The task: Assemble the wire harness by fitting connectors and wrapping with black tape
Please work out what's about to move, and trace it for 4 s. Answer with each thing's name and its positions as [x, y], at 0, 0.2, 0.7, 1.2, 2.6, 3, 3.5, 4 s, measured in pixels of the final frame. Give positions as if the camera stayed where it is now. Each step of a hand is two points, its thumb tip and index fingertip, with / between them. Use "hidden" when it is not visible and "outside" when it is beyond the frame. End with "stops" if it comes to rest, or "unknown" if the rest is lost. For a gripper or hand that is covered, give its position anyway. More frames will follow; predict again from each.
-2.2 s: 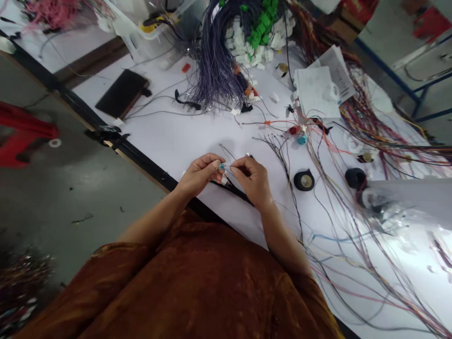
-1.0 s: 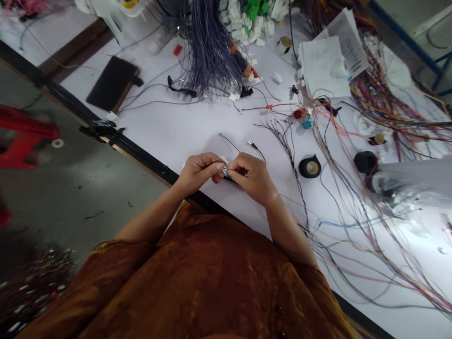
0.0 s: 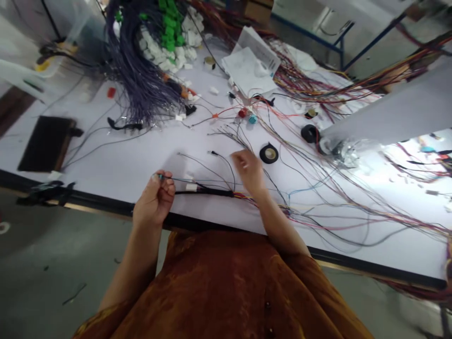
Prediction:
black tape roll: [269, 153] [268, 153] [286, 145] [194, 163] [205, 162] [211, 166] [207, 162] [215, 165]
wire with blue connector: [162, 177] [163, 174] [166, 168] [164, 162] [172, 163] [177, 160] [177, 172] [173, 167]
left hand: [159, 171]/[162, 173] [159, 169]/[163, 169] [161, 163]/[165, 167] [163, 161]/[167, 165] [165, 159]/[167, 161] [188, 163]/[191, 164] [188, 169]/[194, 172] [182, 163]/[190, 168]
right hand: [236, 157]/[234, 160] [273, 152]/[278, 152] [293, 144]/[294, 136] [189, 146]/[189, 154] [202, 157]/[202, 151] [211, 166]/[213, 155] [209, 160]/[210, 152] [215, 161]/[215, 154]

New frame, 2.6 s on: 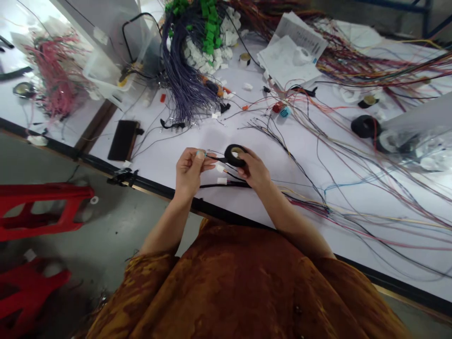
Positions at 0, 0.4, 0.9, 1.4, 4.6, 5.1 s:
black tape roll: [237, 156] [242, 160] [237, 156] [244, 158] [323, 155] [323, 155]
wire with blue connector: [209, 155] [213, 153] [213, 164] [211, 159] [202, 159] [196, 169]
black-wrapped multicolor wire harness: [247, 185] [247, 185] [247, 185] [247, 185] [263, 184] [261, 186]
left hand: [204, 151]/[204, 154] [222, 157]/[224, 158] [223, 161]/[227, 165] [218, 155]/[224, 161] [211, 160]/[212, 164] [200, 167]/[197, 164]
right hand: [235, 151]/[235, 146] [243, 160]/[245, 150] [241, 154]/[242, 147] [247, 156]/[247, 149] [224, 174]/[226, 162] [283, 187]/[280, 182]

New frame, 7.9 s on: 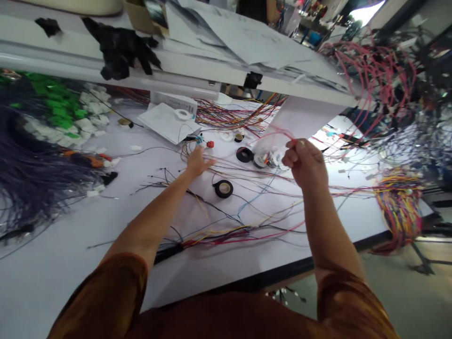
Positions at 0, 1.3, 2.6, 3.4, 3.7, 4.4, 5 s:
orange wire with orange connector: [282, 135] [237, 194] [153, 201] [141, 213] [151, 195] [165, 196] [199, 204]
left hand: [214, 163]/[207, 151] [198, 174]/[191, 170] [36, 188]/[77, 178] [23, 229]/[57, 224] [32, 188]/[66, 188] [81, 191]/[96, 192] [218, 207]/[216, 209]
right hand: [312, 136]/[301, 144] [250, 210]/[239, 205] [220, 227]/[222, 232] [228, 214]/[231, 217] [227, 224]/[227, 224] [231, 207]/[229, 209] [219, 213]/[220, 219]

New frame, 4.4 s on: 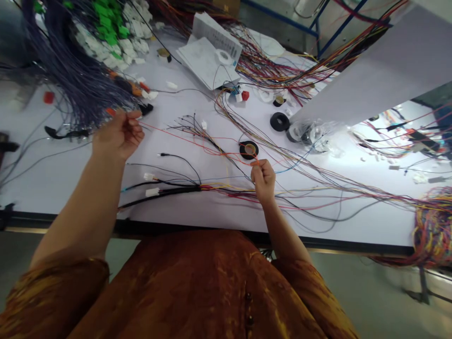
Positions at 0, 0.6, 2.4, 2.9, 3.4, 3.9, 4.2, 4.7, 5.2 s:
orange wire with orange connector: [191, 143] [221, 156] [198, 172] [196, 188] [189, 183] [127, 177] [104, 177] [103, 176] [105, 182]
left hand: [123, 110]/[135, 114] [243, 160]/[239, 162] [120, 189]/[131, 192] [131, 196]/[144, 197] [107, 190]/[111, 197] [95, 174]/[107, 182] [93, 173]/[105, 177] [91, 171]/[106, 178] [95, 177]/[104, 183]
right hand: [255, 164]/[251, 167] [242, 167]/[240, 175] [292, 123]/[291, 136] [257, 132]/[257, 146] unknown

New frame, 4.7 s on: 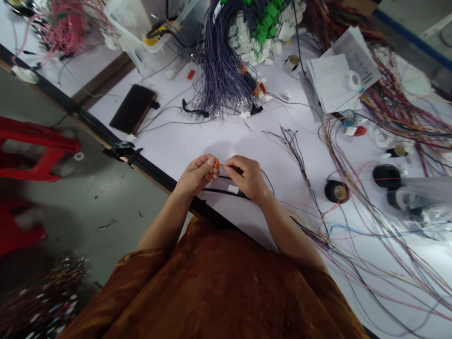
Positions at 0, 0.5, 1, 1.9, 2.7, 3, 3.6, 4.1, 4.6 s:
black tape roll: [337, 191] [337, 191] [337, 191] [321, 176] [235, 182] [239, 167] [240, 196] [253, 172] [266, 187]
orange wire with orange connector: [218, 165] [219, 172] [230, 176] [236, 179] [222, 162] [225, 164] [229, 169] [235, 179] [239, 171]
left hand: [216, 159]/[216, 165] [220, 167]/[216, 171] [214, 164]/[214, 165] [214, 166]/[214, 168] [222, 160]/[223, 158] [226, 161]/[226, 160] [226, 159]/[219, 161] [229, 173]/[222, 171] [244, 172]/[244, 173]
right hand: [225, 168]/[225, 174] [225, 173]/[226, 180] [259, 178]/[254, 178] [331, 173]/[334, 171] [232, 165]/[238, 171] [229, 179]/[236, 172] [238, 206]/[238, 187] [255, 168]/[253, 162] [263, 189]/[265, 174]

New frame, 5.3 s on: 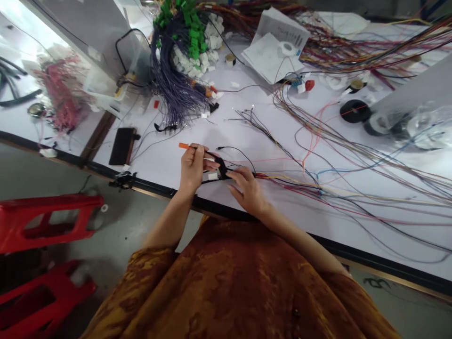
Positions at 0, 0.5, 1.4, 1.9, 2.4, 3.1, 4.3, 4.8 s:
black tape roll: [225, 172] [243, 159] [230, 172] [231, 170] [249, 157] [270, 142] stops
wire with blue connector: [198, 175] [198, 175] [198, 175] [198, 175] hidden hidden hidden [202, 151]
orange wire with orange connector: [206, 152] [218, 151] [216, 149] [212, 152] [208, 148] [204, 165] [210, 162] [219, 162]
black-wrapped multicolor wire harness: [256, 175] [256, 175] [256, 175] [256, 175] [256, 175] [249, 174] [245, 176] [245, 176]
left hand: [206, 146]/[210, 152] [225, 159]/[225, 161] [229, 163]/[226, 162] [227, 165]/[222, 170] [222, 158]/[221, 160] [201, 161]/[204, 166] [195, 158]/[197, 159] [203, 155]/[205, 150]
right hand: [229, 180]/[229, 167] [242, 157]/[245, 152] [224, 177]/[232, 157] [224, 174]/[228, 168] [230, 164]/[232, 163] [250, 176]/[249, 168] [239, 171]/[236, 171] [238, 169]/[236, 171]

